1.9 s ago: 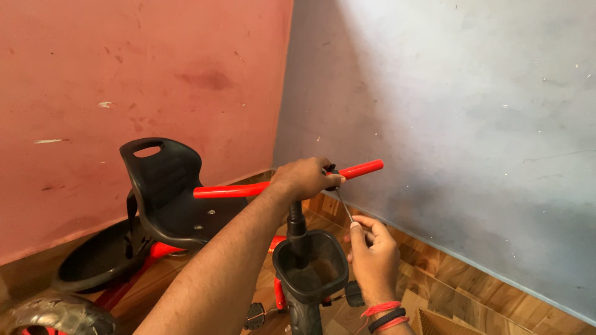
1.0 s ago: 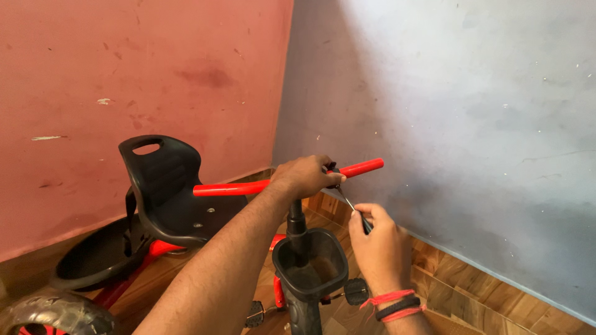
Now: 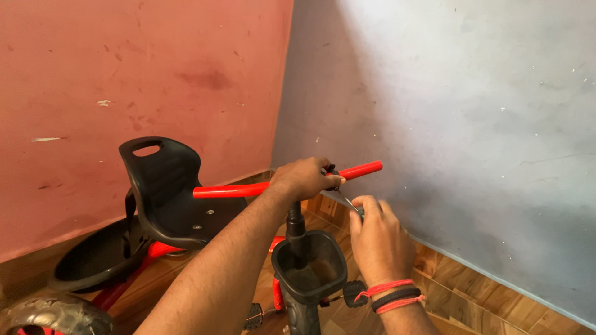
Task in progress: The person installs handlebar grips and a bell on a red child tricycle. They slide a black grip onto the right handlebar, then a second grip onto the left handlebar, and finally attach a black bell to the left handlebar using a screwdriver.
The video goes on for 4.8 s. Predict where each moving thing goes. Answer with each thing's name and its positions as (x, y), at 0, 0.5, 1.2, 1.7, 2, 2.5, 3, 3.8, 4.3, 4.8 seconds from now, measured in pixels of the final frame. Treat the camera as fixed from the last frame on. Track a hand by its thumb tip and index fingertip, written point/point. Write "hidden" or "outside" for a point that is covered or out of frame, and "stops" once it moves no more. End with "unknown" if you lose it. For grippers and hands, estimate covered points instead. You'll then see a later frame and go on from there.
black-handled screwdriver: (356, 209) (359, 213) (372, 217) (373, 212) (371, 200) (370, 200) (370, 203) (365, 189) stops
right hand: (353, 213)/(359, 205) (354, 214)/(352, 212) (372, 229)/(379, 213) (378, 213)/(380, 205) (376, 204)/(380, 196) (373, 204)/(377, 195) (372, 207)/(376, 198) (368, 195)/(377, 174) (379, 197)/(383, 182) (372, 196)/(371, 186)

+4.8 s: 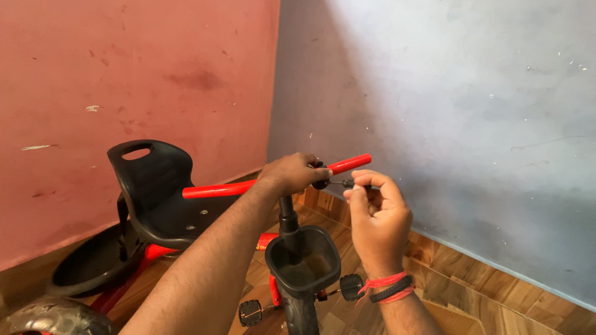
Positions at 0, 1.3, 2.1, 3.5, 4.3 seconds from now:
black-handled screwdriver: (350, 184) (337, 187) (348, 190) (348, 189) (325, 207)
left hand: (329, 174)/(318, 177) (329, 175)/(316, 173) (328, 176)/(316, 171) (330, 181)/(317, 168) (324, 165)/(318, 148)
right hand: (357, 187)/(356, 177) (350, 189)/(345, 185) (350, 193)/(343, 173) (326, 188)/(334, 182) (330, 190)/(324, 181)

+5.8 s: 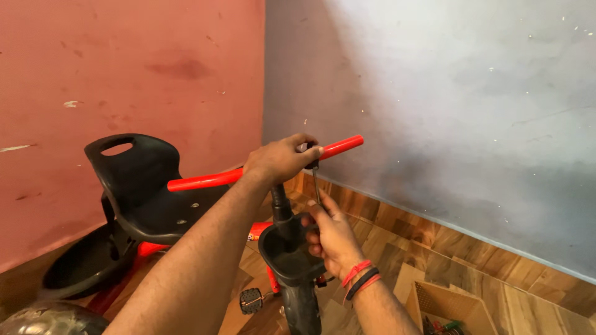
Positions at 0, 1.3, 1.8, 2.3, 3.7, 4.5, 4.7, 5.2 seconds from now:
black-handled screwdriver: (318, 197) (339, 207) (348, 201) (342, 190) (338, 192) (335, 187) (331, 186) (340, 190)
left hand: (320, 152)/(312, 143) (329, 155)/(307, 134) (319, 161)/(304, 153) (322, 160)/(302, 145) stops
right hand: (310, 204)/(309, 190) (342, 217)/(340, 198) (352, 206)/(350, 196) (338, 191)/(341, 183) (335, 193)/(339, 183) (343, 191)/(342, 180) (336, 197)/(336, 180) (342, 193)/(343, 182)

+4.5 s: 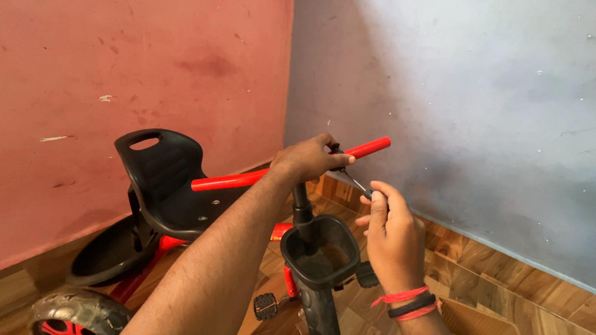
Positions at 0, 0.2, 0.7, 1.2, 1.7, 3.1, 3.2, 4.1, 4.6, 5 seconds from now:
black-handled screwdriver: (367, 192) (364, 190) (372, 194) (361, 200) (390, 200) (363, 187) (366, 188) (366, 193) (361, 195) (360, 195)
left hand: (354, 162)/(331, 148) (352, 161)/(330, 148) (353, 163)/(330, 148) (353, 165)/(333, 150) (350, 168)/(334, 152) (349, 174)/(335, 150) (349, 173)/(334, 149) (347, 177)/(333, 151) (337, 181)/(334, 145) (339, 160)/(332, 137)
right hand: (376, 195)/(374, 185) (369, 202)/(369, 184) (375, 198)/(376, 186) (358, 199)/(366, 196) (375, 205)/(379, 196) (340, 177)/(339, 178) (341, 175)/(342, 176) stops

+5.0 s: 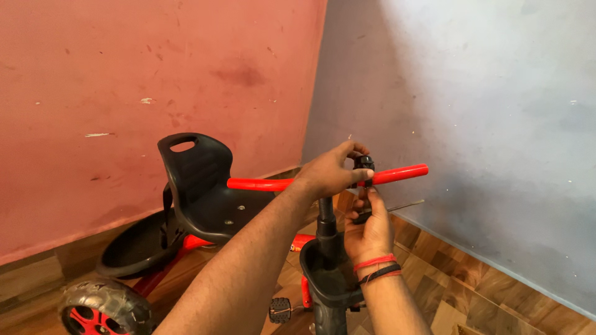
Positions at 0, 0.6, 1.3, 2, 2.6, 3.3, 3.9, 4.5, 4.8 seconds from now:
black-handled screwdriver: (387, 210) (388, 211) (387, 212) (396, 213) (412, 215) (409, 222) (395, 225) (403, 238) (411, 267)
black bicycle bell: (364, 167) (365, 167) (365, 168) (371, 171) (390, 171) (385, 179) (385, 181) (381, 161) (381, 161)
red and black child tricycle: (327, 232) (326, 233) (327, 233) (325, 239) (324, 241) (324, 240) (325, 240) (307, 231) (307, 231)
left hand: (372, 175)/(365, 152) (369, 176)/(366, 157) (366, 181)/(365, 156) (374, 191)/(358, 159) (391, 196)/(379, 160) (374, 205)/(373, 169) (378, 213)/(375, 173) (385, 222)/(381, 185) (410, 298)/(402, 263)
right hand: (371, 191)/(370, 188) (369, 188)/(367, 187) (372, 191)/(367, 190) (379, 191)/(377, 192) (393, 195)/(391, 195) (400, 209)/(390, 206) (396, 220)/(390, 201) (408, 224)/(399, 217) (409, 275)/(399, 268)

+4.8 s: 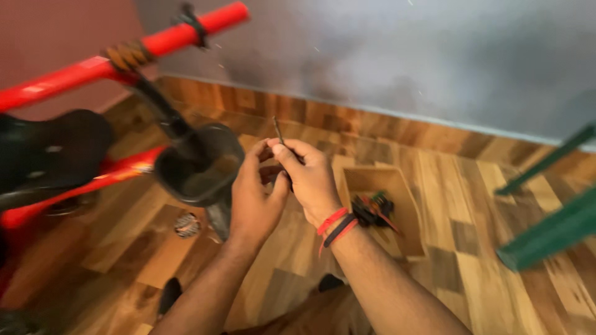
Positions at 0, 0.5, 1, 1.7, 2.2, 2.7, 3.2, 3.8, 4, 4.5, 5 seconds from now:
black-handled screwdriver: (281, 141) hidden hidden hidden (321, 229) (321, 229) (321, 229) hidden hidden hidden hidden
red and black child tricycle: (179, 135) (179, 135) (179, 135) (179, 135) (177, 134) (178, 140) (189, 128) (176, 118) (193, 132) (194, 140) (191, 134)
left hand: (284, 173)/(270, 140) (313, 239)/(308, 222) (308, 253)/(301, 235) (305, 233)/(295, 209) (245, 232)/(232, 202) (225, 209)/(172, 191) (184, 180)/(176, 172) (126, 59)/(75, 41) (139, 57)/(144, 50) (72, 15)/outside (145, 16)/(143, 43)
right hand: (279, 150)/(270, 147) (309, 229)/(311, 228) (310, 230)/(306, 229) (298, 217)/(297, 189) (257, 236)/(257, 203) (249, 245)/(253, 216) (202, 191)/(209, 157) (144, 89)/(179, 28) (128, 71)/(142, 27) (147, 55)/(167, 24) (224, 13)/(251, 11)

